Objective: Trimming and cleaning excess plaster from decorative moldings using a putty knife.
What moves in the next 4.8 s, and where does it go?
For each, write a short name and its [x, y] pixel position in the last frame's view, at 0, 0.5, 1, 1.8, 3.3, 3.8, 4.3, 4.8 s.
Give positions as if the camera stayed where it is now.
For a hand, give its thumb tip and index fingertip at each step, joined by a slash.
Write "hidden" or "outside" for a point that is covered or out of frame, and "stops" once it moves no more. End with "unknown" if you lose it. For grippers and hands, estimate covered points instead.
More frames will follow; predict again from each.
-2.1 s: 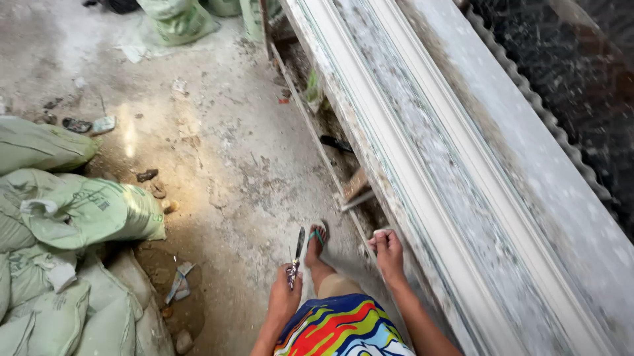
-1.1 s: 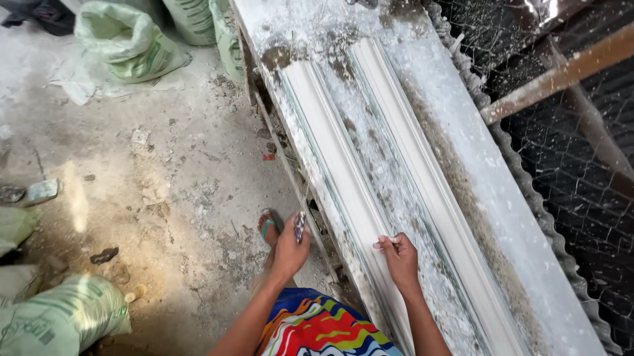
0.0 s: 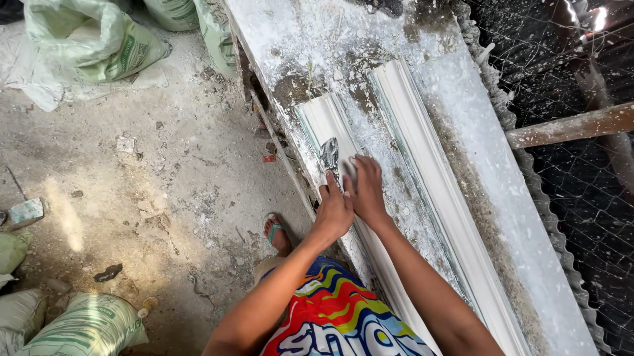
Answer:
metal putty knife: [331, 166] [333, 166] [332, 157] [326, 143] [326, 141] [325, 139] [321, 131] [320, 133]
left hand: [346, 194]/[325, 172] [346, 196]/[325, 172] [342, 185]/[323, 162] [337, 168]/[316, 147] [339, 168]/[316, 146] [336, 168]/[315, 143] [330, 156]/[314, 132] [329, 159]/[311, 137]
right hand: [346, 178]/[352, 159] [344, 166]/[344, 144] [337, 173]/[346, 145] [336, 169]/[345, 144] stops

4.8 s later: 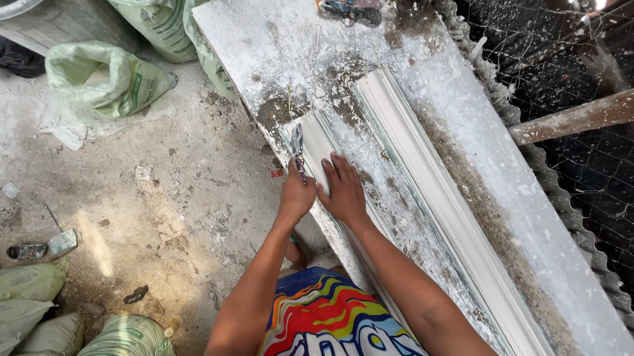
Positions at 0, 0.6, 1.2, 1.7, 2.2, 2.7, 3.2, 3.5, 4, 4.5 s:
metal putty knife: [298, 153] [282, 137] [287, 177] [282, 201] [286, 208] [229, 93] [195, 2] [194, 19] outside outside
left hand: [309, 178]/[291, 159] [295, 162]/[278, 141] [300, 196]/[283, 180] [291, 223]/[274, 208] [285, 225]/[281, 218] [232, 112]/[217, 100] [205, 33]/[199, 14] [204, 57]/[193, 22] outside outside
right hand: [320, 185]/[326, 160] [322, 185]/[329, 160] [322, 186]/[329, 160] [323, 183]/[330, 158] [320, 180]/[330, 153] [320, 189]/[334, 168] [328, 183]/[345, 173] [325, 182]/[340, 174] [323, 184]/[335, 178] [322, 186]/[333, 181]

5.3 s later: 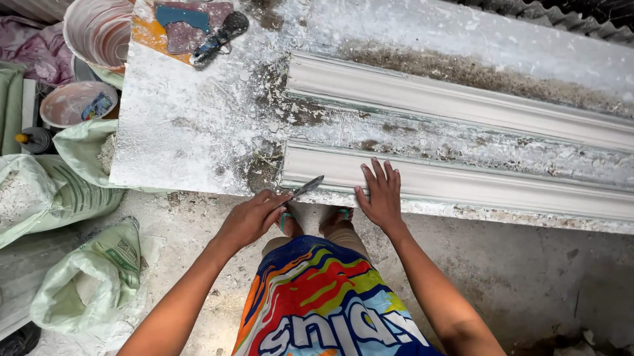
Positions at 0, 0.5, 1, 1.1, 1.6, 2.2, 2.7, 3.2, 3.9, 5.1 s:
metal putty knife: [298, 191] [309, 192] [309, 192] [303, 191] [314, 192] [333, 196] [340, 198] [347, 203] [353, 211] [368, 207]
left hand: [282, 211]/[289, 197] [291, 212]/[299, 202] [293, 212]/[300, 202] [288, 211]/[295, 201] [299, 211]/[306, 201] [316, 215]/[324, 206] [324, 218]/[331, 210] [331, 223]/[339, 215] [352, 231]/[341, 210] [365, 227]/[354, 213]
right hand: [357, 188]/[364, 165] [358, 192]/[367, 172] [358, 192]/[368, 172] [359, 192]/[368, 171] [360, 193]/[369, 172] [363, 193]/[369, 174] [364, 194]/[368, 174] [383, 200]/[404, 180] [385, 194]/[384, 176] [462, 204]/[467, 209]

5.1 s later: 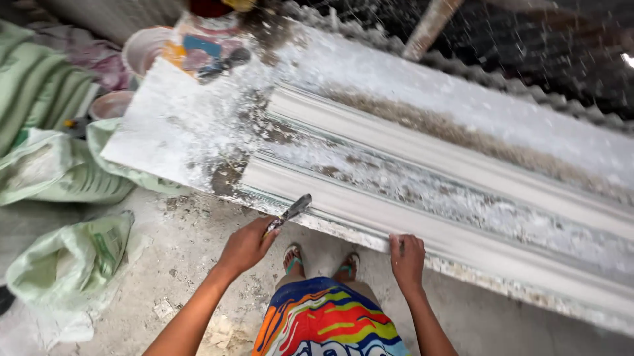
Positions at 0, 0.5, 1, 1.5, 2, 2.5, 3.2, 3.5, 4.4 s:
metal putty knife: [286, 215] [281, 209] [284, 209] [309, 218] [317, 220] [328, 227] [318, 231] [337, 237] [340, 241]
left hand: [278, 231]/[274, 218] [268, 219]/[274, 203] [269, 223]/[277, 219] [294, 232]/[302, 226] [301, 233]/[308, 229] [312, 242]/[320, 237] [313, 249]/[308, 231] [336, 255]/[327, 240] [336, 256]/[329, 240]
right hand: [392, 238]/[398, 244] [395, 253]/[420, 247] [391, 254]/[419, 248] [393, 256]/[419, 246] [389, 255]/[418, 247] [390, 258]/[415, 250] [378, 224]/[379, 232] [398, 229]/[396, 231] [392, 224]/[388, 225]

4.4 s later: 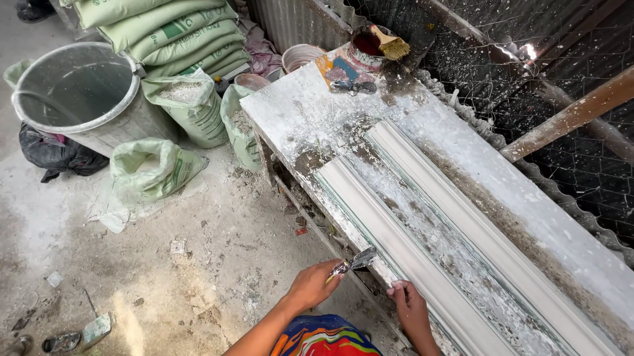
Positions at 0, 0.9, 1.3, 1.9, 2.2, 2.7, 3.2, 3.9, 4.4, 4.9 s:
metal putty knife: [351, 265] [333, 250] [337, 238] [345, 238] [343, 236] [346, 235] [348, 236] [349, 239] [359, 247] [365, 254]
left hand: [341, 275]/[341, 260] [322, 259]/[325, 245] [324, 245]/[327, 234] [333, 242]/[334, 234] [332, 241]/[331, 235] [334, 239]/[333, 234] [335, 240]/[337, 233] [336, 241]/[338, 230] [346, 248]/[348, 239] [352, 254]/[353, 246]
right hand: [397, 285]/[392, 286] [406, 284]/[436, 272] [409, 283]/[436, 274] [408, 281]/[429, 273] [406, 282]/[428, 274] [407, 282]/[429, 275] [404, 282]/[426, 274] [393, 282]/[411, 271] stops

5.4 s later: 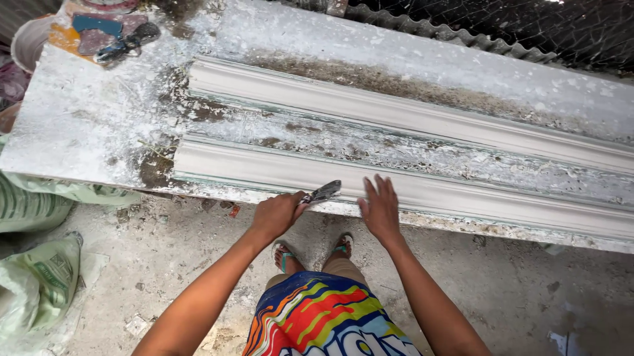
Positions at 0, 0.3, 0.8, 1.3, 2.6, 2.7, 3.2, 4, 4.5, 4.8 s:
metal putty knife: [314, 197] [328, 199] [346, 201] [357, 203] [370, 207] [380, 205] [407, 207] [394, 212] [404, 211] [427, 214]
left hand: [307, 205]/[301, 200] [318, 210]/[314, 201] [336, 212]/[332, 202] [349, 212]/[344, 203] [359, 217]/[352, 210] [370, 215]/[363, 208] [399, 216]/[390, 210] [389, 224]/[380, 212] [400, 223]/[390, 211] [421, 224]/[412, 214]
right hand: [359, 200]/[365, 180] [399, 215]/[426, 207] [395, 217]/[421, 206] [395, 217]/[420, 207] [395, 220]/[419, 210] [393, 219]/[417, 210] [402, 222]/[424, 208] [477, 229]/[503, 219] [476, 226]/[499, 218] [472, 225]/[496, 217]

